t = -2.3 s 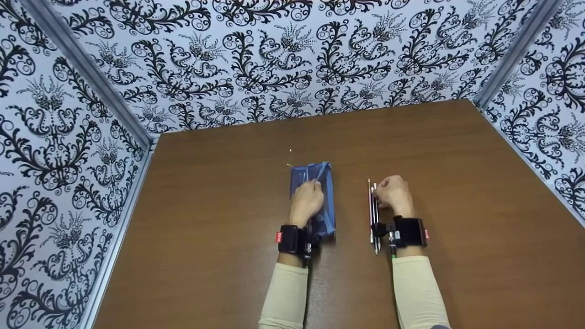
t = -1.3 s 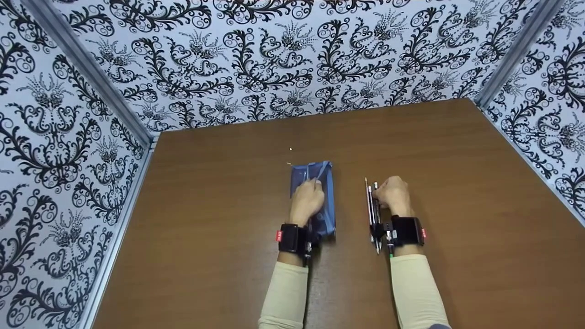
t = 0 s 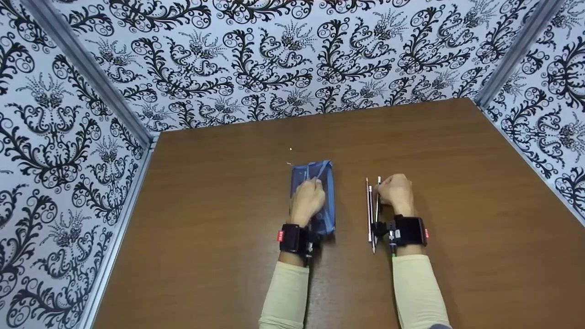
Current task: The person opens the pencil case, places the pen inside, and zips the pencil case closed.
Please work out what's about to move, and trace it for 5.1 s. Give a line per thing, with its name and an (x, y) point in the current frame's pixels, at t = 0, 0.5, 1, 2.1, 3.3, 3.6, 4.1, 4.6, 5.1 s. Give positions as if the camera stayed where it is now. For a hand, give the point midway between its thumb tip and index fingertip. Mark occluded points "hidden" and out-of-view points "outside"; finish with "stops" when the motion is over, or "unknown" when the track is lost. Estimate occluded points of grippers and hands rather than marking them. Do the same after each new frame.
black pencil with white eraser: (377, 211) (374, 207) (370, 204) (365, 199) (356, 196) (355, 194) (352, 192) (351, 189) (354, 185)
right hand: (380, 192) (378, 188) (375, 186) (374, 179) (366, 177) (366, 176) (364, 173) (364, 171) (366, 168)

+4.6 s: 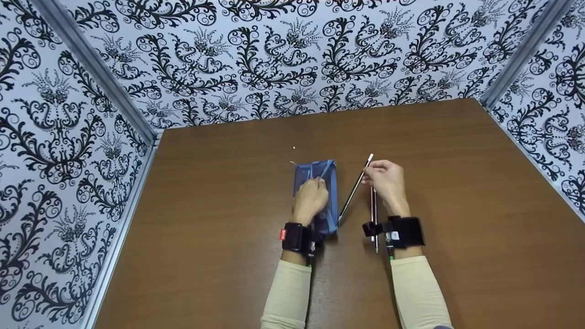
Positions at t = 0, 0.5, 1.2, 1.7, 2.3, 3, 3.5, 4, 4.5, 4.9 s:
black pencil with white eraser: (355, 188) (357, 184) (355, 182) (349, 185) (345, 186) (340, 188) (337, 190) (335, 191) stops
right hand: (368, 171) (370, 168) (367, 168) (361, 171) (355, 174) (351, 176) (347, 178) (345, 179) stops

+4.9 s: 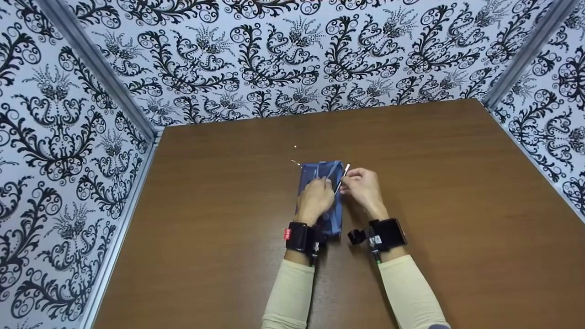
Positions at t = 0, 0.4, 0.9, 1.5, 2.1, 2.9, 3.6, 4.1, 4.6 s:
right hand: (345, 181) (344, 181) (345, 182) (343, 182) (338, 181) (339, 182) (348, 182) (358, 185) (368, 188)

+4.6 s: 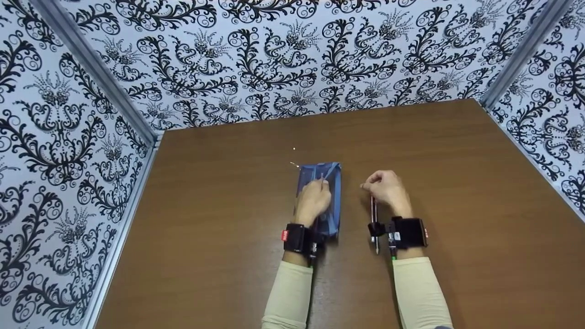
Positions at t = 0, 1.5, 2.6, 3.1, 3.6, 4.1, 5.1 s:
red striped pencil: (372, 211) (372, 211) (369, 211) (367, 210) (366, 209) (361, 207) (359, 202)
right hand: (366, 189) (370, 198) (369, 204) (371, 203) (366, 203) (361, 198) (360, 193)

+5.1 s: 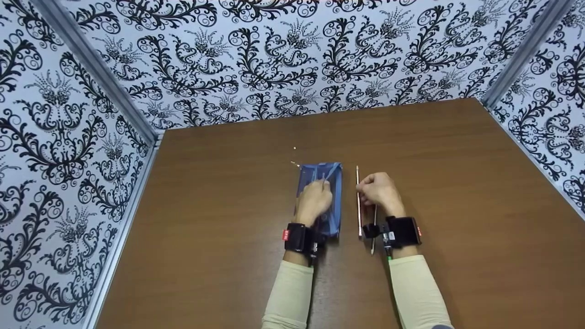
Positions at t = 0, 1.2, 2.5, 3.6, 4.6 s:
red striped pencil: (359, 202) (356, 196) (357, 187) (353, 186) (349, 185)
right hand: (360, 192) (360, 186) (364, 179) (360, 179) (356, 179)

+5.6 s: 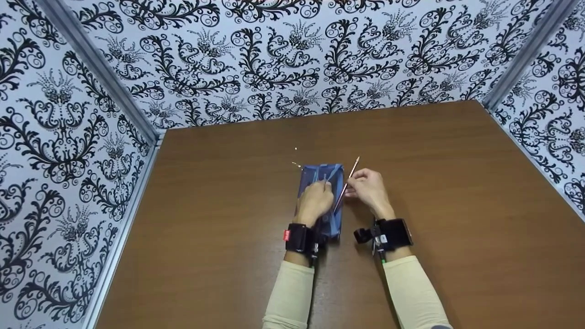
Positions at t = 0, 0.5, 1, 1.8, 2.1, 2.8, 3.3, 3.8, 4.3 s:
red striped pencil: (346, 186) (342, 188) (339, 191) (334, 195) (333, 195) (331, 197) (331, 197) hidden hidden
right hand: (351, 183) (348, 185) (344, 186) (340, 189) stops

